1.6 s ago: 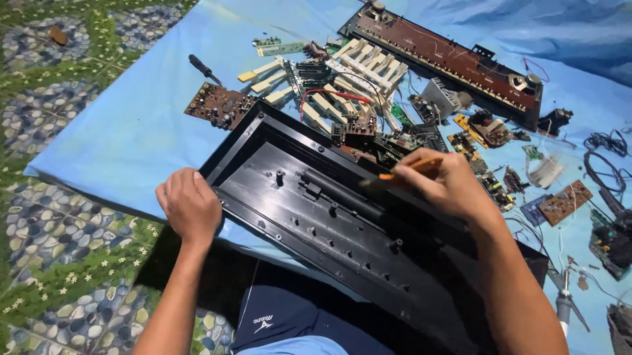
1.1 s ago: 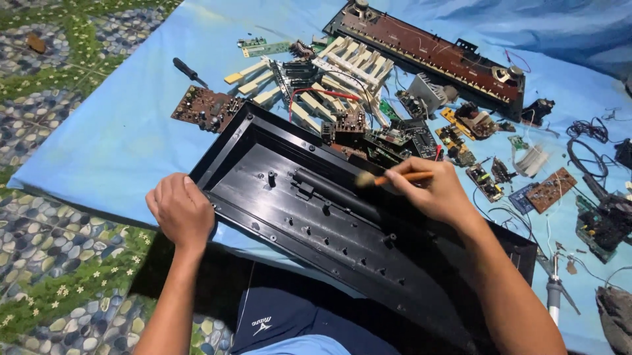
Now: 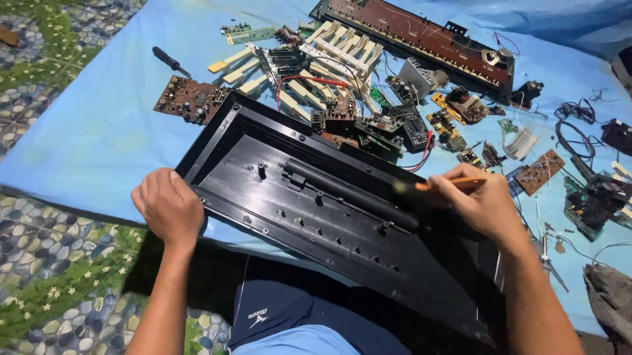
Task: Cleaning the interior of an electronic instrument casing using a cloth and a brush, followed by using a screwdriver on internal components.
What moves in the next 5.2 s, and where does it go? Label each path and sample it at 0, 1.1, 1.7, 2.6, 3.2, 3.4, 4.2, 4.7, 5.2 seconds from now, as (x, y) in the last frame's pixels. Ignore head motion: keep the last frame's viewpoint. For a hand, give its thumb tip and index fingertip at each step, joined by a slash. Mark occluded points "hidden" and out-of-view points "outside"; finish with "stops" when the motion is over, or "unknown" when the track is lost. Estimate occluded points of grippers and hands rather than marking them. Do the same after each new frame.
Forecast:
black plastic keyboard casing: (338, 219) (338, 216) (327, 224) (330, 215) (330, 218) (322, 206) (332, 215) (329, 209) (332, 209)
orange-handled paintbrush: (439, 185) (459, 224) (439, 223) (294, 155) (388, 183) (310, 150) (431, 209) (499, 296) (496, 285)
left hand: (171, 175)/(176, 175) (174, 183)/(176, 180) (172, 188)/(175, 186) (172, 195)/(174, 192) (185, 198)/(175, 183) (233, 195)/(214, 167) (333, 255)/(325, 248) (327, 240)/(320, 246) (327, 239)/(324, 240)
right hand: (437, 178)/(437, 180) (458, 233)/(460, 222) (440, 222)/(443, 222) (297, 154)/(297, 157) (387, 181)/(387, 182) (314, 148)/(315, 151) (435, 210)/(432, 209) (508, 291)/(498, 291) (514, 286)/(507, 286)

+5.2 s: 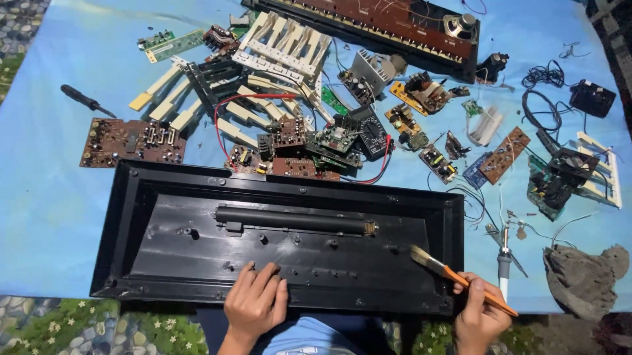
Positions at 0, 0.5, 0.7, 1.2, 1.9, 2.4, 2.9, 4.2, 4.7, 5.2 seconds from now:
black plastic keyboard casing: (284, 239) (281, 241) (282, 239) (281, 243) (285, 242) (282, 242) (280, 242) (275, 245) (274, 247) (279, 246)
orange-handled paintbrush: (460, 280) (457, 291) (458, 286) (378, 218) (387, 206) (384, 213) (443, 226) (432, 237) (456, 247) (395, 275)
right hand: (477, 282)/(471, 280) (475, 292)/(466, 293) (476, 286)/(468, 286) (385, 219)/(382, 214) (380, 205)/(381, 207) (391, 211)/(389, 211) (434, 220)/(433, 222) (437, 242)/(433, 240) (444, 254)/(438, 250) (403, 268)/(401, 268)

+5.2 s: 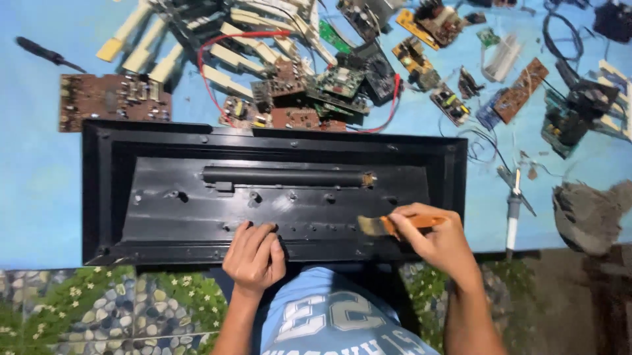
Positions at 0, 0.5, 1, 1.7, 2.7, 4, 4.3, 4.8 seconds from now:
black plastic keyboard casing: (276, 195) (272, 192) (267, 191) (258, 188) (272, 184) (264, 187) stops
orange-handled paintbrush: (400, 224) (277, 204) (128, 235) (194, 236) (335, 219) (397, 226) (454, 214) (448, 227)
left hand: (273, 236)/(274, 234) (45, 212)/(28, 207) (19, 215)/(54, 229) (16, 214)/(52, 232) (63, 198)/(71, 208) (58, 192)/(69, 203) (55, 197)/(65, 206) (62, 194)/(74, 206)
right hand: (409, 217)/(407, 217) (276, 204)/(273, 204) (125, 245)/(126, 238) (186, 244)/(199, 243) (327, 220)/(333, 223) (398, 225)/(394, 225) (438, 215)/(435, 217) (449, 207)/(448, 227)

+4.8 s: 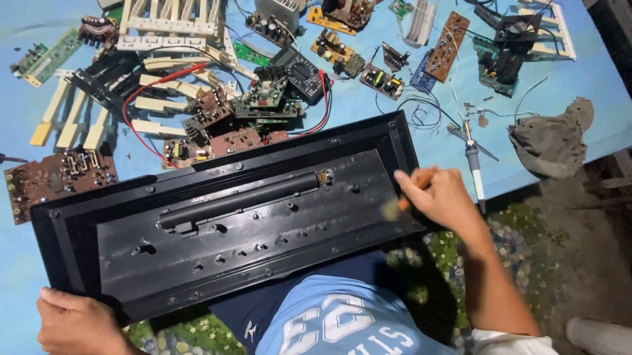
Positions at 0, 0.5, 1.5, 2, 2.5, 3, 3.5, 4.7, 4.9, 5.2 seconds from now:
black plastic keyboard casing: (237, 219) (241, 222) (239, 227) (239, 227) (238, 228) (239, 228) stops
orange-handled paintbrush: (410, 194) (427, 183) (416, 201) (415, 206) (414, 205) (420, 200) (413, 214) (419, 216) (453, 213) (447, 218)
right hand: (403, 176)/(411, 194) (412, 174)/(416, 193) (414, 175)/(415, 187) (415, 180)/(415, 190) (416, 182)/(418, 189) (412, 184)/(413, 187) (406, 185)/(408, 187) (425, 191)/(428, 186) (435, 190)/(438, 184) (439, 191)/(443, 183)

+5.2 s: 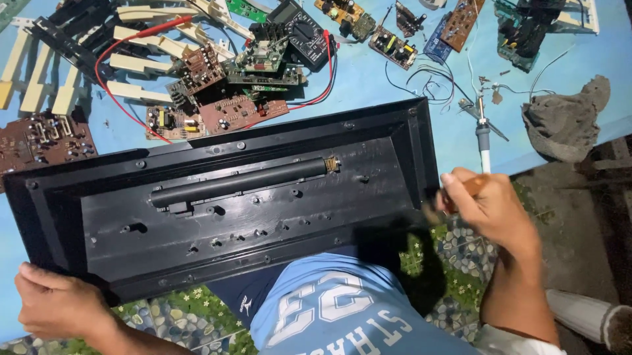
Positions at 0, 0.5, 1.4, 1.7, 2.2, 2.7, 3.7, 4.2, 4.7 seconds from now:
black plastic keyboard casing: (232, 199) (230, 202) (225, 209) (225, 207) (225, 210) (226, 206) (239, 207) stops
orange-handled paintbrush: (456, 195) (476, 186) (438, 154) stops
small dark metal screwdriver tool: (484, 121) (484, 121) (475, 118) (474, 115) (473, 117) (478, 100) (309, 140) (294, 150) (291, 156)
left hand: (19, 266)/(41, 279) (15, 266)/(37, 279) (25, 271)/(42, 281) (20, 271)/(46, 287) (17, 273)/(44, 288) (17, 269)/(38, 278) (81, 256)/(41, 255) (262, 202)/(243, 175) (261, 204)/(246, 178)
right hand: (452, 167)/(457, 158) (466, 163)/(471, 153) (476, 133)/(490, 118) (473, 127)/(485, 116) (478, 119)/(484, 105) (468, 111)/(474, 100) (323, 146)/(330, 119) (307, 148)/(311, 127) (307, 153)/(310, 131)

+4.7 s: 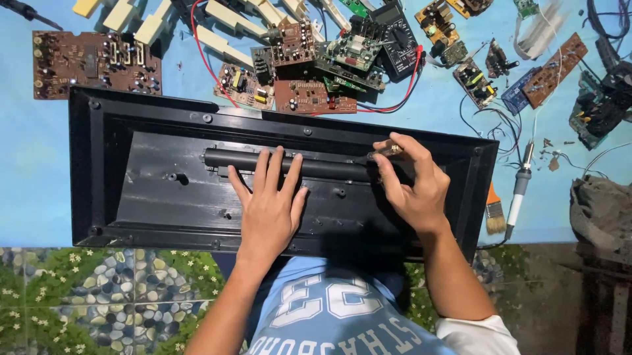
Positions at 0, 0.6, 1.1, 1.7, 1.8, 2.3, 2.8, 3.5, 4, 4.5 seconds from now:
black plastic keyboard casing: (281, 179) (280, 179) (280, 178) (278, 172) (275, 172) (280, 163) (285, 153) (296, 157) stops
small dark metal screwdriver tool: (383, 153) (376, 154) (372, 151) (362, 145) (355, 138) (352, 126) (361, 116) (371, 123) (371, 124) (367, 113)
left hand: (306, 186)/(301, 155) (303, 185)/(300, 156) (302, 184)/(303, 156) (299, 179)/(301, 150) (299, 177)/(298, 145) (297, 164)/(293, 130) (295, 154)/(292, 122) (299, 153)/(295, 120) stops
right hand: (378, 152)/(393, 133) (373, 154)/(384, 132) (368, 153)/(374, 132) (354, 147)/(353, 131) (353, 142)/(350, 129) (350, 126)/(343, 121) (369, 103)/(356, 111) (392, 91)/(381, 111) (388, 94)/(385, 118) (380, 79)/(372, 107)

